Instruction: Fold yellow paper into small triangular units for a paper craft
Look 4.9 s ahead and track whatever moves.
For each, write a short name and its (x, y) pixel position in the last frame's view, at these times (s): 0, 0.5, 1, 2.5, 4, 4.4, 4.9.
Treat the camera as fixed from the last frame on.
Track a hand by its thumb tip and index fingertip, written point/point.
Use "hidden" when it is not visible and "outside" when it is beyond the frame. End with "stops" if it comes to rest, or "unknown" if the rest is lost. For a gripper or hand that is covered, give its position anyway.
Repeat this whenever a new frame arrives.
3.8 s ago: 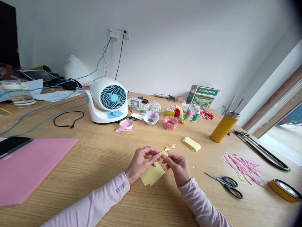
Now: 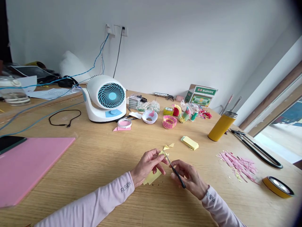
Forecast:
black-handled scissors: (175, 172) (183, 173) (211, 173) (209, 176) stops
left hand: (166, 155)/(165, 159) (162, 151)/(165, 157) (158, 148)/(163, 148) (158, 154)/(158, 152) (163, 154)/(163, 157) (162, 154)/(161, 158) (162, 152)/(162, 155)
right hand: (171, 175)/(170, 169) (179, 176)/(182, 169) (214, 176)/(213, 175) (165, 158)/(167, 144) (164, 156)/(165, 154) (164, 157)/(164, 158) (167, 154)/(166, 148)

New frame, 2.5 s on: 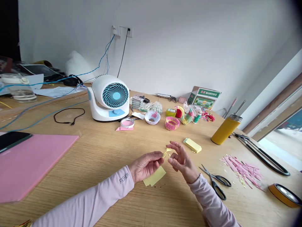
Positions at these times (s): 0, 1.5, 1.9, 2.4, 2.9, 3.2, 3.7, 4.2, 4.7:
left hand: (161, 156)/(161, 154) (167, 155)/(166, 159) (165, 155)/(164, 159) (165, 153)/(165, 157) (165, 155)/(165, 158) (164, 151)/(164, 157) (166, 155)/(164, 158) (164, 151)/(161, 153) (166, 155)/(165, 156)
right hand: (169, 160)/(170, 145) (167, 158)/(168, 155) (167, 158)/(167, 159) (170, 156)/(169, 149) (168, 156)/(169, 152) (168, 155)/(170, 151) (166, 156)/(173, 152) (166, 155)/(169, 153) (166, 156)/(166, 153)

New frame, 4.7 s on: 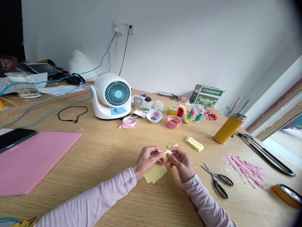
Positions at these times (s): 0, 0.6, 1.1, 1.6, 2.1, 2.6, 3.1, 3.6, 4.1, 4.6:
right hand: (168, 154)/(168, 151) (169, 156)/(168, 156) (169, 156)/(168, 155) (171, 153)/(167, 153) (169, 153)/(168, 153) (169, 154)/(168, 155) (169, 154)/(168, 155) (165, 155)/(168, 149) (170, 152)/(167, 155) (166, 154)/(164, 156)

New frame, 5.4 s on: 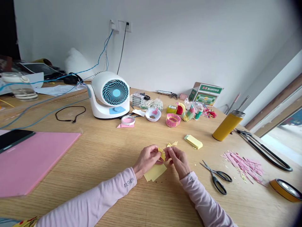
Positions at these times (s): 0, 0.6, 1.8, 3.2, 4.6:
right hand: (168, 148)/(164, 153) (162, 155)/(161, 156) (167, 155)/(164, 154) (166, 152)/(160, 148) (166, 152)/(164, 149)

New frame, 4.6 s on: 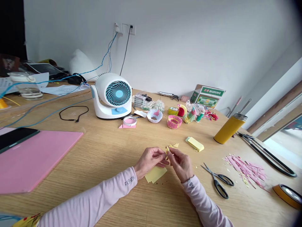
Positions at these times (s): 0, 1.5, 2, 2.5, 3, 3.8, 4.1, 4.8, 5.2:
left hand: (168, 155)/(167, 158) (167, 154)/(163, 156) (165, 149)/(165, 152) (166, 151)/(164, 155) (166, 150)/(165, 155) (167, 152)/(166, 158) (169, 157)/(167, 158) (169, 158)/(167, 159) (171, 160)/(167, 161)
right hand: (167, 153)/(165, 150) (168, 152)/(163, 148) (169, 152)/(164, 147) (167, 154)/(162, 150) (166, 155)/(162, 151) (169, 151)/(168, 154) (169, 151)/(169, 153) (169, 152)/(168, 154) (169, 152)/(168, 156)

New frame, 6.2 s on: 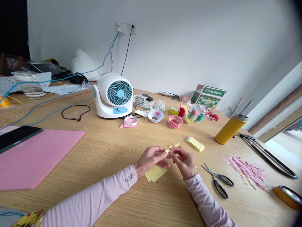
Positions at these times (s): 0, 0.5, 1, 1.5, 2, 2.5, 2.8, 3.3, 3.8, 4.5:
small folded yellow paper: (168, 151) (169, 151) (169, 153) (169, 159) (175, 146) (175, 146) hidden hidden hidden hidden
flat yellow paper sheet: (157, 173) (157, 173) (157, 173) (157, 173) (157, 173) (155, 170) (166, 157) (168, 148) (169, 148) (168, 151)
left hand: (168, 153)/(170, 154) (168, 154)/(167, 153) (169, 155)/(167, 156) (170, 158)/(166, 162) (155, 142)/(157, 144) (155, 143)/(157, 144) (163, 147)/(163, 151) (164, 148)/(161, 150) (164, 147)/(161, 153) (162, 143)/(164, 145)
right hand: (170, 153)/(170, 151) (171, 154)/(170, 155) (171, 156)/(170, 158) (171, 161)/(170, 165) (180, 149)/(179, 152) (163, 171)/(159, 173) (171, 155)/(169, 159) (171, 150)/(172, 149) (174, 149)/(172, 151) (174, 151)/(172, 155)

